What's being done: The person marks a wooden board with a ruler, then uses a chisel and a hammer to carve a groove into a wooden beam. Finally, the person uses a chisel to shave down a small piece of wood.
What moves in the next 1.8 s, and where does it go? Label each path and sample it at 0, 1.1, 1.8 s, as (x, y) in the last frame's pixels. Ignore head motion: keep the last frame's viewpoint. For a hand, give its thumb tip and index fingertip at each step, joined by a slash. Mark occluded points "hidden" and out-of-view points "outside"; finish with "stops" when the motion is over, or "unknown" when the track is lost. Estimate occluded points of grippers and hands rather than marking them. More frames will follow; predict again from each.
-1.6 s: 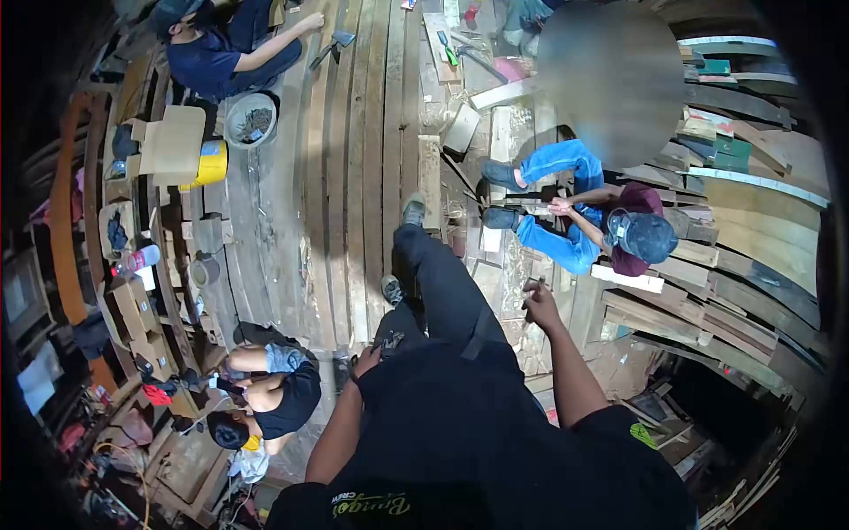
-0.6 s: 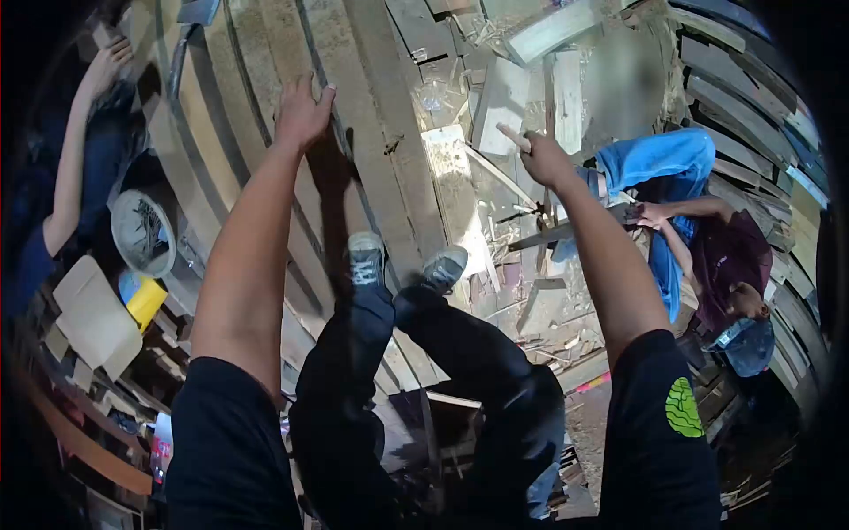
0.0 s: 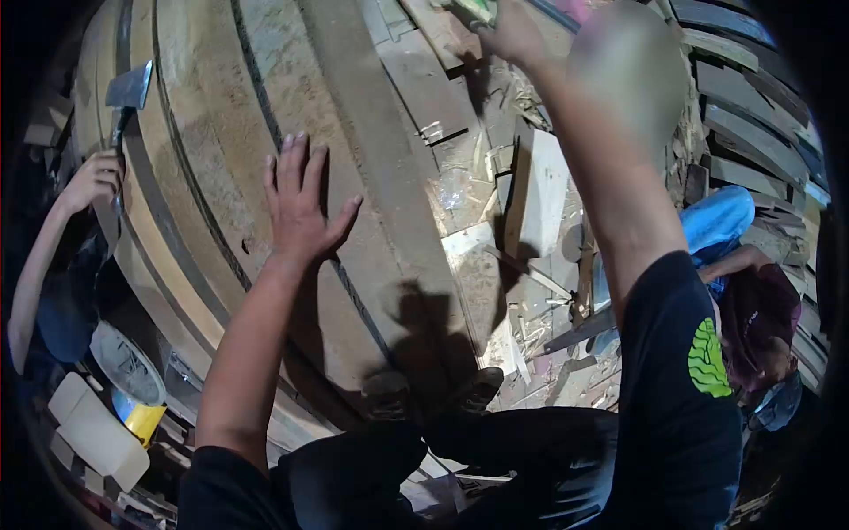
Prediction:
green-handled chisel: (475, 11) (590, 312) hidden
small wooden stick: hidden (638, 279) (614, 345)
left hand: (357, 200)/(322, 143) (390, 182)/(350, 127) (523, 388)/(515, 368)
right hand: (473, 33)/outside (611, 288)/(639, 242) (592, 362)/(599, 334)

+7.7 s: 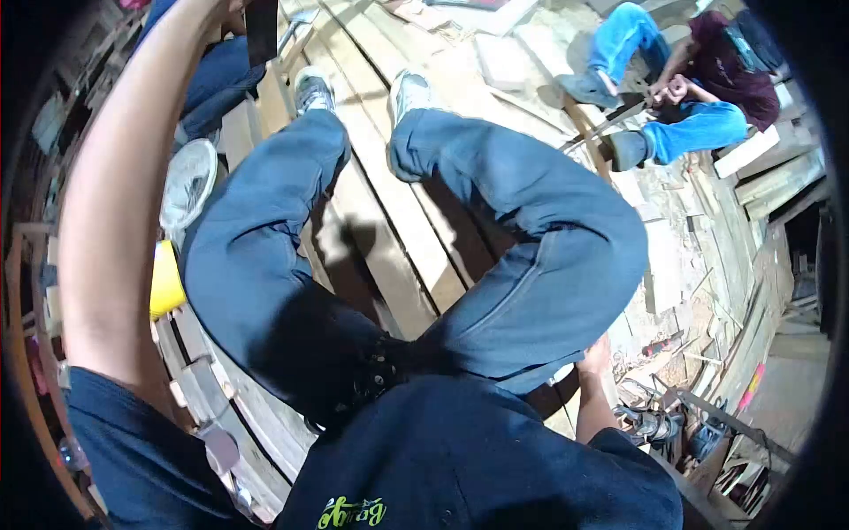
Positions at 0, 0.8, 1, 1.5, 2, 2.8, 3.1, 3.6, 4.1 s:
green-handled chisel: (261, 24) outside (327, 13) (327, 79) (325, 51) (308, 91) (312, 89) (348, 84) (375, 93)
small wooden stick: hidden (399, 1) (371, 60) (372, 109) (392, 73) (330, 110) (339, 110) (371, 106) (404, 103)
left hand: outside outside outside/(353, 15) (355, 73)/(346, 82) (360, 37)/(353, 45) (330, 77)/(328, 79) (335, 72)/(333, 78) (371, 80)/(365, 85) (391, 82)/(381, 84)
right hand: (583, 333)/(594, 322) (585, 331)/(597, 322) (584, 330)/(596, 322) (584, 331)/(597, 325) (582, 337)/(595, 327) (586, 352)/(597, 338) (583, 312)/(589, 305) (557, 129)/(544, 138) (399, 112)/(403, 102)

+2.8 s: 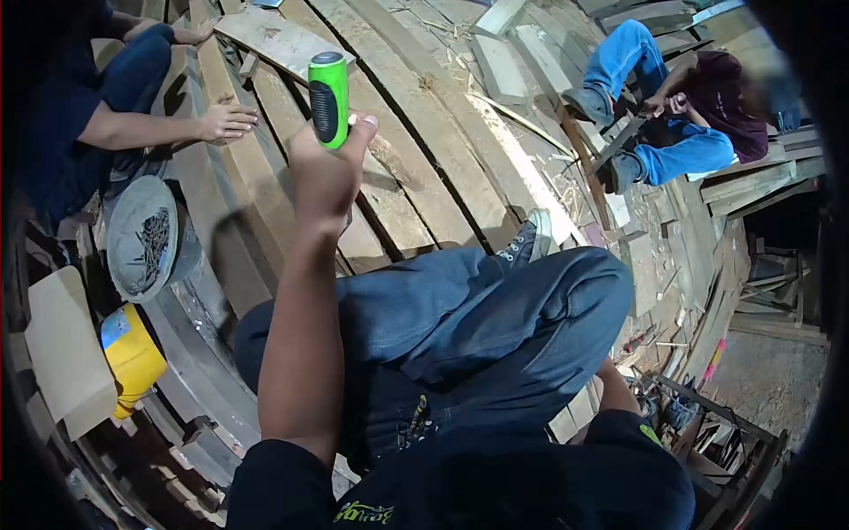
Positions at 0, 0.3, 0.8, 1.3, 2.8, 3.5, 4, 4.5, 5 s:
green-handled chisel: (332, 136) (343, 137) (396, 133) (431, 148) (426, 208) (478, 245) (470, 233) (452, 221) (475, 244)
small wooden stick: (370, 170) (388, 174) (428, 168) (462, 160) (478, 221) (444, 213) (455, 211) (432, 210) (457, 209)
left hand: (369, 117)/(362, 119) (383, 115)/(374, 121) (430, 131)/(416, 133) (457, 137)/(435, 133) (425, 210)/(452, 216) (541, 311)/(498, 259) (526, 285)/(490, 248) (508, 244)/(473, 230) (524, 268)/(485, 244)
right hand: (577, 355)/(585, 340) (582, 329)/(585, 320) (621, 216)/(599, 213) (450, 168)/(450, 151) (474, 210)/(484, 205) (484, 229)/(488, 211) (488, 225)/(483, 209) (493, 221)/(484, 208) (496, 224)/(487, 210)

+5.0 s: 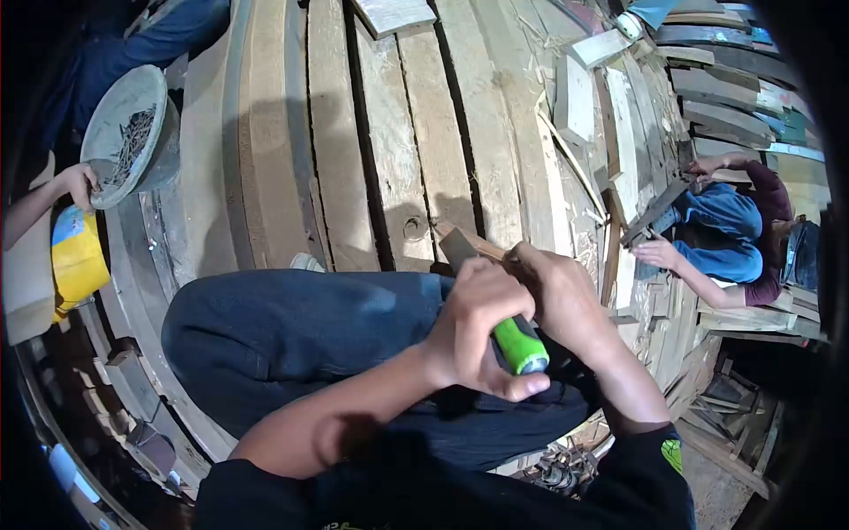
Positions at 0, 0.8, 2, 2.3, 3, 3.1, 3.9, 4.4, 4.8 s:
green-handled chisel: (499, 315) (521, 356) (522, 341) (519, 338) (495, 298) (504, 296) (507, 326) (507, 329) (529, 370)
small wooden stick: (486, 248) (478, 255) (487, 260) (491, 261) (456, 241) (450, 238) (505, 264) (492, 267) (478, 258)
left hand: (545, 373)/(508, 316) (547, 464)/(533, 368) (560, 445)/(537, 366) (554, 435)/(531, 358) (547, 366)/(514, 311) (549, 365)/(516, 311) (548, 411)/(522, 340) (551, 419)/(527, 351) (552, 448)/(536, 375)
right hand: (522, 284)/(519, 265) (518, 305)/(528, 281) (521, 305)/(532, 281) (525, 298)/(532, 277) (529, 299)/(528, 279) (532, 297)/(529, 277) (535, 299)/(530, 274) (524, 304)/(532, 284) (521, 303)/(531, 282)

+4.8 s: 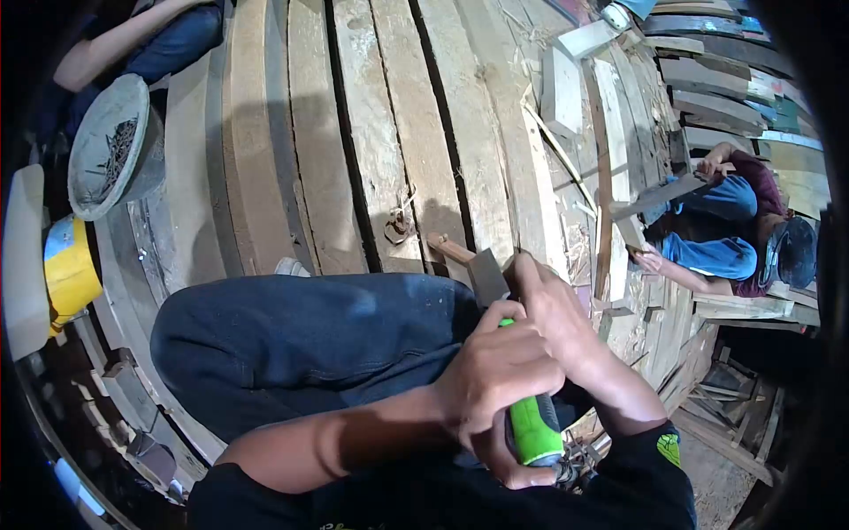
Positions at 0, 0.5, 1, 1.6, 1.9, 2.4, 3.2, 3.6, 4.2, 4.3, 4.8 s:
green-handled chisel: (517, 371) (511, 353) (490, 298) (488, 307) (512, 359) (496, 332) (483, 297) (500, 336) (520, 378) (522, 381) (513, 362)
small wooden stick: (464, 256) (457, 252) (459, 252) (461, 253) (462, 253) (448, 249) (477, 250) (492, 250) (478, 244) (477, 249) (467, 246)
left hand: (544, 451)/(526, 376) (547, 441)/(521, 364) (536, 375)/(502, 316) (535, 370)/(500, 316) (548, 445)/(526, 366) (537, 410)/(507, 342) (536, 368)/(504, 316) (538, 426)/(513, 343) (554, 481)/(543, 392) (551, 480)/(541, 393) (540, 439)/(520, 365)
right hand: (510, 301)/(519, 279) (511, 300)/(518, 279) (514, 296)/(518, 279) (519, 295)/(517, 277) (521, 301)/(512, 275) (516, 304)/(510, 284) (518, 298)/(514, 277) (526, 263)/(532, 240) (521, 279)/(523, 262) (520, 289)/(522, 268) (517, 299)/(517, 275)

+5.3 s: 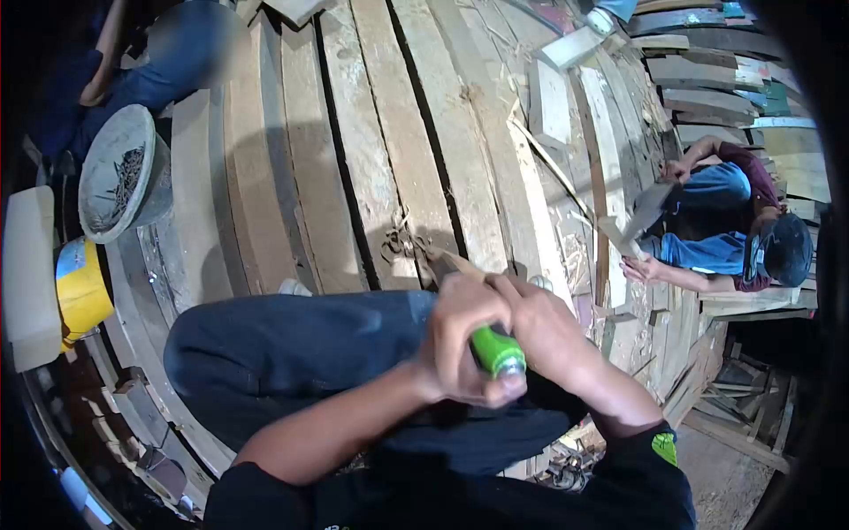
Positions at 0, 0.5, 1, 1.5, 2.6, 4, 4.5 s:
green-handled chisel: (480, 329) (474, 302) (466, 291) (490, 353) (493, 350) (476, 319) (471, 315)
small wooden stick: (467, 268) (451, 257) (453, 259) (455, 262) (447, 261) (472, 270) (459, 264)
left hand: (523, 389)/(492, 333) (519, 356)/(487, 311) (514, 337)/(482, 299) (526, 454)/(510, 375) (531, 445)/(508, 369) (518, 384)/(490, 330) (524, 380)/(489, 331)

